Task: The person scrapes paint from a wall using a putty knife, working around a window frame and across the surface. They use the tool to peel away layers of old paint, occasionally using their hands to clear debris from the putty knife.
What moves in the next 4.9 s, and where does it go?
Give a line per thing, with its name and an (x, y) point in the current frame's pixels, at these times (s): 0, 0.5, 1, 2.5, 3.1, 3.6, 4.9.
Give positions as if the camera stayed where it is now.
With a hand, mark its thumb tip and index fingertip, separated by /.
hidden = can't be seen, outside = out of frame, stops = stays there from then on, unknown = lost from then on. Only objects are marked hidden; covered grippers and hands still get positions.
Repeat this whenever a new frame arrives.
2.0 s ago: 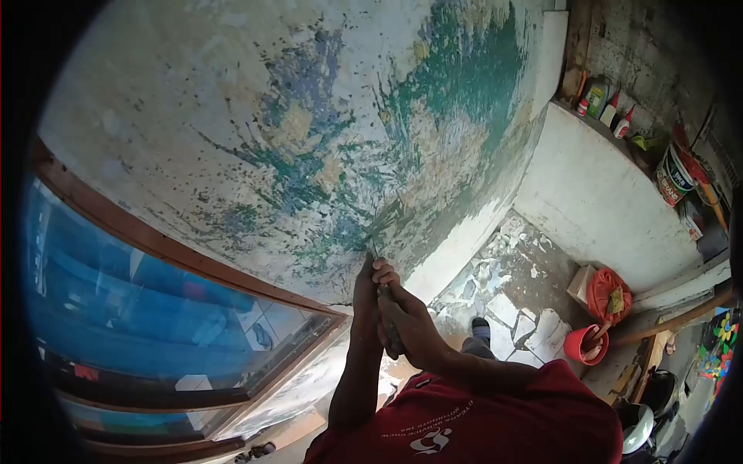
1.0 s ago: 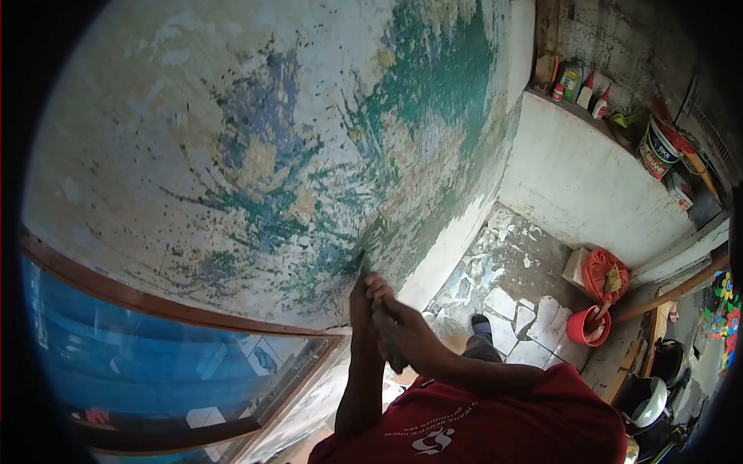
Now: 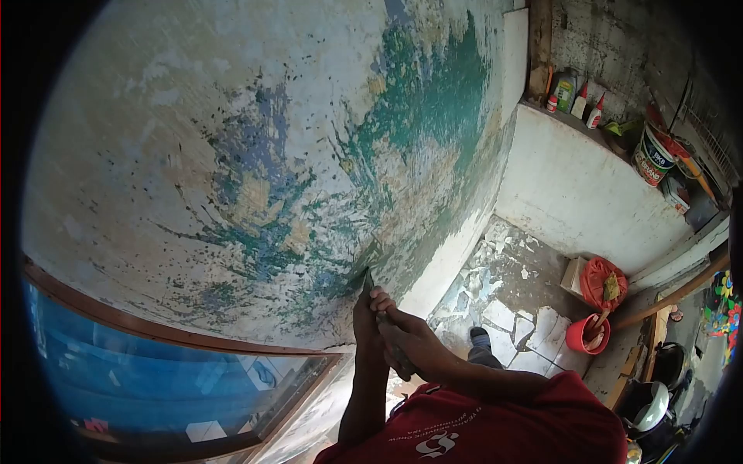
metal putty knife: (381, 316) (388, 314) (392, 318) (381, 319) (372, 313) (371, 323) (380, 294)
right hand: (386, 325)/(379, 325) (396, 320)/(389, 321) (392, 322)/(384, 316) (385, 332)/(377, 324) (366, 328)/(364, 314) (374, 332)/(370, 316) (385, 326)/(383, 306)

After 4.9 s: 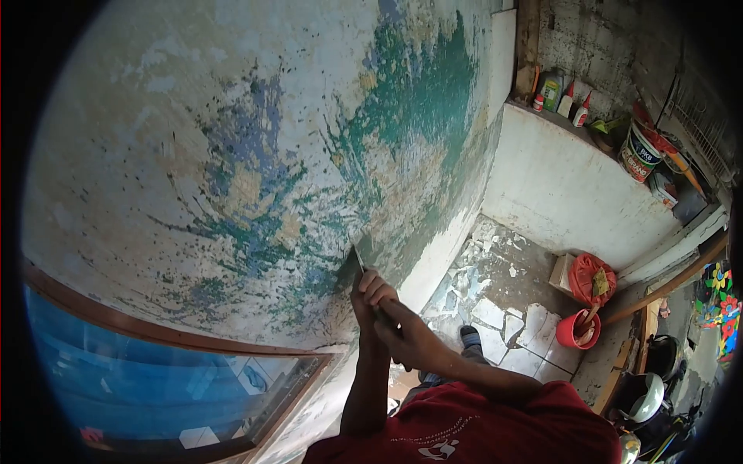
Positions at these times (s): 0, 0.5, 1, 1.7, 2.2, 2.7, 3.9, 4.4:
metal putty knife: (371, 290) (377, 273) (381, 265) (375, 275) (382, 270) (383, 273) stops
left hand: (359, 267)/(359, 282) (370, 248)/(366, 256) (372, 248)/(371, 253) (364, 263)/(368, 262) (372, 252)/(371, 257) (372, 251)/(373, 263) (379, 257)/(380, 254) (382, 259)/(387, 255)
right hand: (377, 321)/(375, 302) (379, 297)/(380, 286) (387, 302)/(387, 288) (381, 312)/(379, 296) (385, 300)/(382, 285) (394, 303)/(390, 290) (387, 308)/(388, 289) (394, 309)/(394, 293)

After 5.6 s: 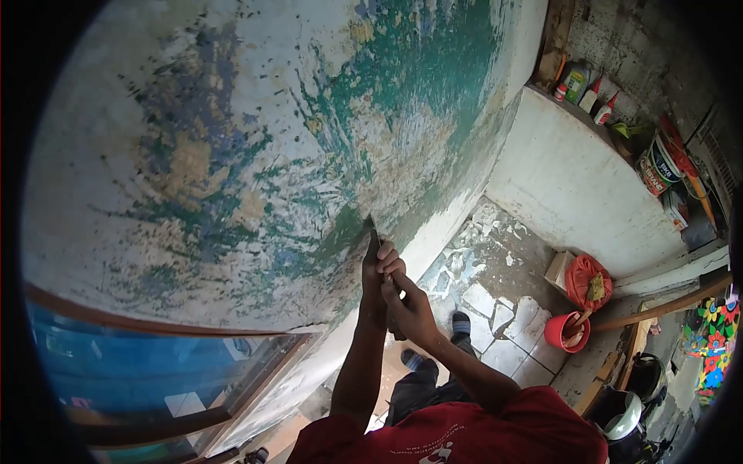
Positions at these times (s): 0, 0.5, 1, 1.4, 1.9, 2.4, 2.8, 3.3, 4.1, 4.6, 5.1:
metal putty knife: (383, 262) (407, 286) (397, 232) (399, 236) (400, 239) (400, 243) (398, 235) (395, 230) (397, 233) (398, 232) (399, 225)
left hand: (370, 239)/(382, 244) (387, 270)/(408, 262) (381, 214)/(412, 224) (383, 218)/(412, 227) (384, 220)/(414, 231) (384, 225)/(411, 237) (386, 220)/(413, 236) (380, 210)/(408, 225) (383, 221)/(414, 234) (386, 217)/(415, 235) (383, 206)/(412, 224)
right hand: (387, 293)/(383, 282) (418, 295)/(413, 311) (400, 247)/(397, 252) (402, 250)/(397, 255) (404, 251)/(401, 260) (401, 256)/(399, 266) (400, 258)/(393, 260) (397, 248)/(393, 254) (400, 252)/(395, 260) (401, 250)/(396, 259) (401, 247)/(395, 250)

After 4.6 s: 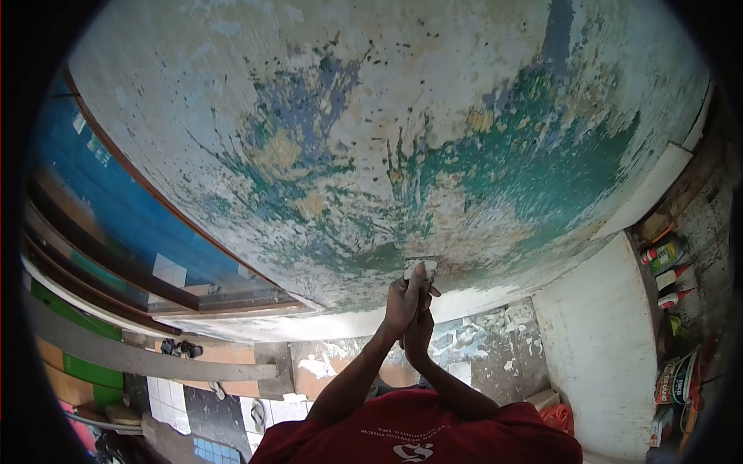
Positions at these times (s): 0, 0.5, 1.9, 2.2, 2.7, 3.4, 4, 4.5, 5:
metal putty knife: (423, 288) (427, 283) (426, 290) (418, 294) (416, 313) (355, 313) (336, 310) (331, 314) (323, 317)
left hand: (420, 272)/(432, 300) (422, 262)/(436, 291) (420, 280)/(416, 288) (414, 287)/(411, 293) (411, 288)/(414, 296) (350, 287)/(353, 304) (348, 285)/(342, 297) (344, 287)/(343, 294) (339, 285)/(335, 296)
right hand: (415, 303)/(407, 305) (417, 299)/(412, 297) (438, 310)/(439, 295) (426, 307)/(427, 295) (431, 333)/(428, 333) (354, 355)/(362, 328) (314, 335)/(326, 318) (316, 338)/(322, 321) (309, 334)/(306, 327)

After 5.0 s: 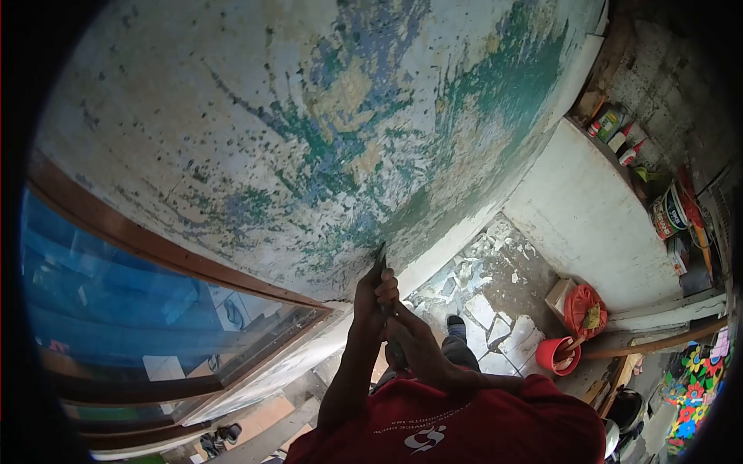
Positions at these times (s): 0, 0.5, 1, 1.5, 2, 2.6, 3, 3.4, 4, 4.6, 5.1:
metal putty knife: (387, 299) (392, 297) (395, 296) (402, 290) (404, 289) (410, 279) (416, 275) (421, 270) (421, 275) stops
left hand: (376, 262)/(383, 273) (384, 258)/(389, 264) (385, 259)/(391, 261) (392, 252)/(395, 255) (393, 248)/(399, 250) (398, 248)/(404, 255) (406, 245)/(410, 249) (408, 240)/(415, 245) (402, 241)/(411, 245) (400, 242)/(409, 244) (407, 242)/(412, 246)
right hand: (391, 321)/(381, 317) (399, 312)/(387, 304) (400, 317)/(389, 306) (409, 306)/(398, 302) (413, 300)/(404, 303) (425, 293)/(416, 299) (423, 278)/(408, 275) (436, 280)/(421, 276) (436, 286)/(422, 284) (433, 288)/(419, 289) (434, 280)/(421, 281)

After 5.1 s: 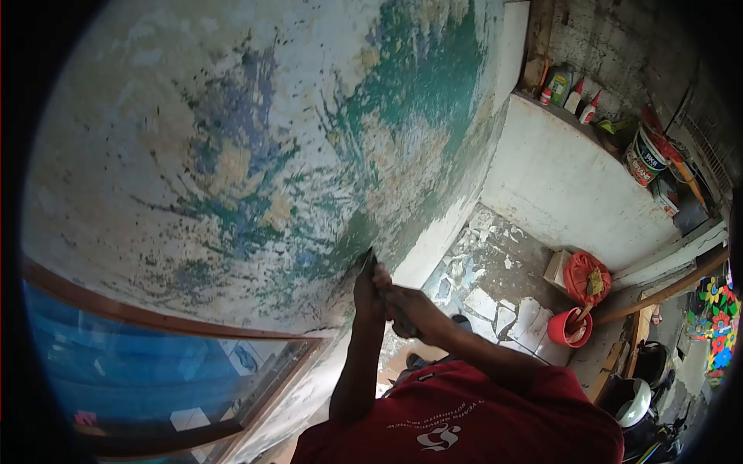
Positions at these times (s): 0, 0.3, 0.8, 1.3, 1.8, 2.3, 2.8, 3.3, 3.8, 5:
metal putty knife: (385, 292) (383, 294) (388, 289) (392, 282) (384, 285) (386, 282) (396, 275) (390, 280) (398, 275) (411, 288)
left hand: (367, 262)/(372, 265) (367, 264)/(372, 267) (373, 264)/(377, 269) (387, 264)/(389, 265) (369, 250)/(373, 255) (370, 251)/(374, 258) (379, 248)/(384, 258) (378, 255)/(382, 260) (384, 254)/(390, 257) (387, 259)/(394, 259)
right hand: (389, 295)/(379, 299) (391, 299)/(385, 308) (394, 292)/(388, 301) (393, 282)/(387, 290) (385, 281)/(377, 288) (396, 285)/(390, 296) (406, 278)/(401, 290) (394, 278)/(387, 291) (404, 268)/(400, 288) (417, 295)/(415, 304)

